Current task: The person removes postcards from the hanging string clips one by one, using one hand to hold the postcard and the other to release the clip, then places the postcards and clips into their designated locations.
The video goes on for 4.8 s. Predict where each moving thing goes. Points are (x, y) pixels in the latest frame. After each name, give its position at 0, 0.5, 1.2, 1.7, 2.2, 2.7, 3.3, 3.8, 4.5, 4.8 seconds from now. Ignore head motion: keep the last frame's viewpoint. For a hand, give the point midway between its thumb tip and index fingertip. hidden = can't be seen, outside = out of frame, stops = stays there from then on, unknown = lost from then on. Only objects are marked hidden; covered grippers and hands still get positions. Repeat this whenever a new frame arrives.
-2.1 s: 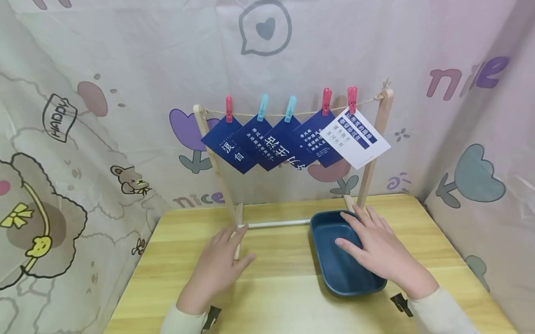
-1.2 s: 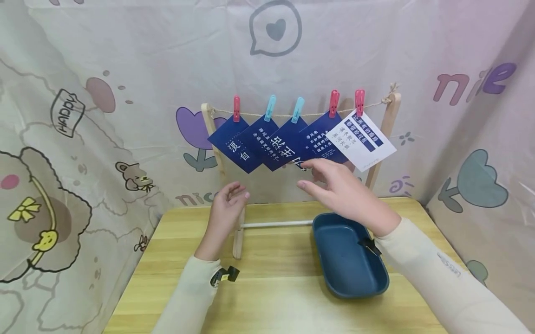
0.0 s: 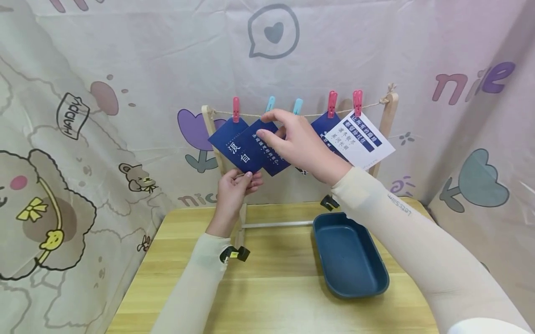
navy postcard with four large characters: (240, 147) (239, 147) (238, 149) (238, 149) (238, 149) (237, 149) (239, 148) (242, 155) (248, 172) (252, 181)
red clothespin: (237, 110) (237, 110) (237, 110) (236, 112) (236, 112) (237, 106) (239, 95) (241, 108) (256, 144) (270, 159)
left hand: (246, 171) (245, 174) (245, 176) (245, 176) (245, 176) (244, 175) (245, 177) (245, 183) (245, 199) (248, 208)
right hand: (253, 125) (239, 103) (232, 98) (228, 96) (229, 96) (230, 90) (234, 79) (237, 94) (254, 133) (266, 148)

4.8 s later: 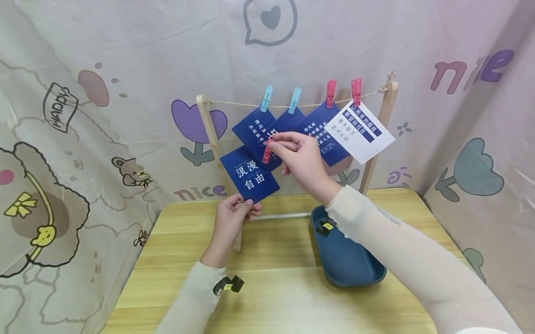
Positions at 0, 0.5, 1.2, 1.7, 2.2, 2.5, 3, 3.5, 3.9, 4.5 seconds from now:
navy postcard with four large characters: (250, 174) (255, 184) (259, 201) (262, 210) (264, 218) (265, 222) (269, 229) (270, 235) (273, 237) (274, 238)
red clothespin: (268, 151) (285, 167) (297, 187) (304, 197) (307, 206) (308, 210) (315, 215) (319, 220) (320, 226) (321, 228)
left hand: (246, 202) (251, 212) (251, 228) (253, 237) (252, 246) (254, 249) (257, 254) (258, 257) stops
right hand: (264, 140) (281, 158) (293, 178) (299, 189) (301, 200) (302, 205) (309, 210) (313, 216) (315, 220) (315, 223)

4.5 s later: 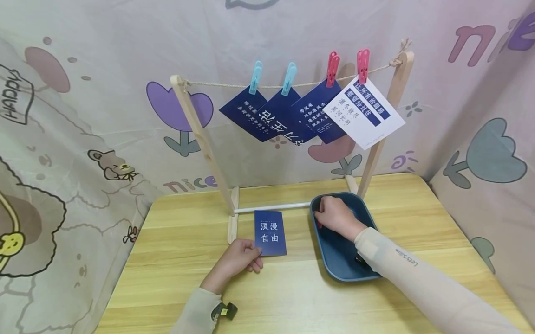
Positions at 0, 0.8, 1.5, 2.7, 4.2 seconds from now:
left hand: (255, 257) (255, 255) (256, 256) (245, 234) (247, 157)
right hand: (314, 216) (313, 218) (315, 218) (318, 206) (296, 188)

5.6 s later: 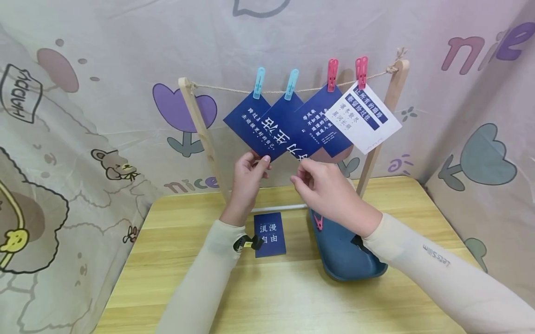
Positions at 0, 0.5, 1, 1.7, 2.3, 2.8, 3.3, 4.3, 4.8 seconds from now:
light blue clothespin: (259, 83) (259, 83) (259, 83) (259, 83) (259, 83) (260, 85) (259, 86) (259, 79) (266, 74)
right hand: (289, 181) (272, 150) (264, 122) (255, 101) (255, 77) (256, 65) (253, 67) (256, 63) (265, 63)

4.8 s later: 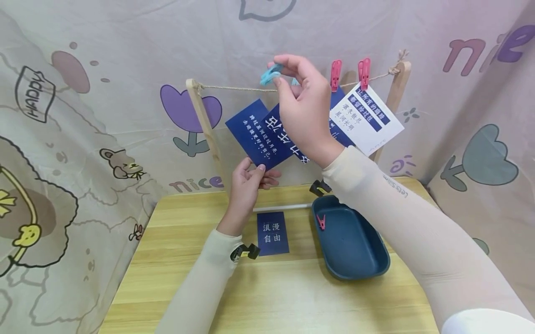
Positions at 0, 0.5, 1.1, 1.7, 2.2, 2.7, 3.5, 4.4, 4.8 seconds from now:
navy postcard with two lines of small text: (259, 135) (259, 147) (262, 168) (261, 183) (260, 188) (261, 194) (270, 204) (272, 218) (272, 220)
light blue clothespin: (271, 75) (284, 110) (307, 153) (326, 174) (331, 180) (332, 187) (335, 203) (337, 222) (337, 226)
left hand: (260, 159) (257, 168) (259, 190) (257, 203) (256, 209) (256, 213) (260, 222) (259, 233) (258, 235)
right hand: (270, 64) (283, 101) (306, 147) (326, 169) (331, 175) (331, 182) (331, 196) (333, 215) (332, 218)

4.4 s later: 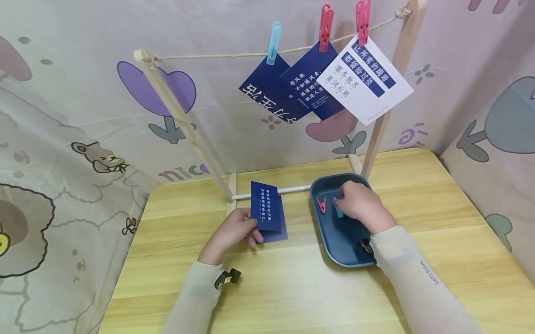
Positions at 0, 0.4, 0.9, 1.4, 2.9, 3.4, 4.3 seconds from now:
navy postcard with two lines of small text: (266, 207) (266, 209) (264, 215) (264, 218) stops
left hand: (252, 224) (252, 225) (249, 234) (246, 241) stops
right hand: (334, 200) (333, 203) (333, 205) (333, 207) (327, 210) (327, 207) (329, 201)

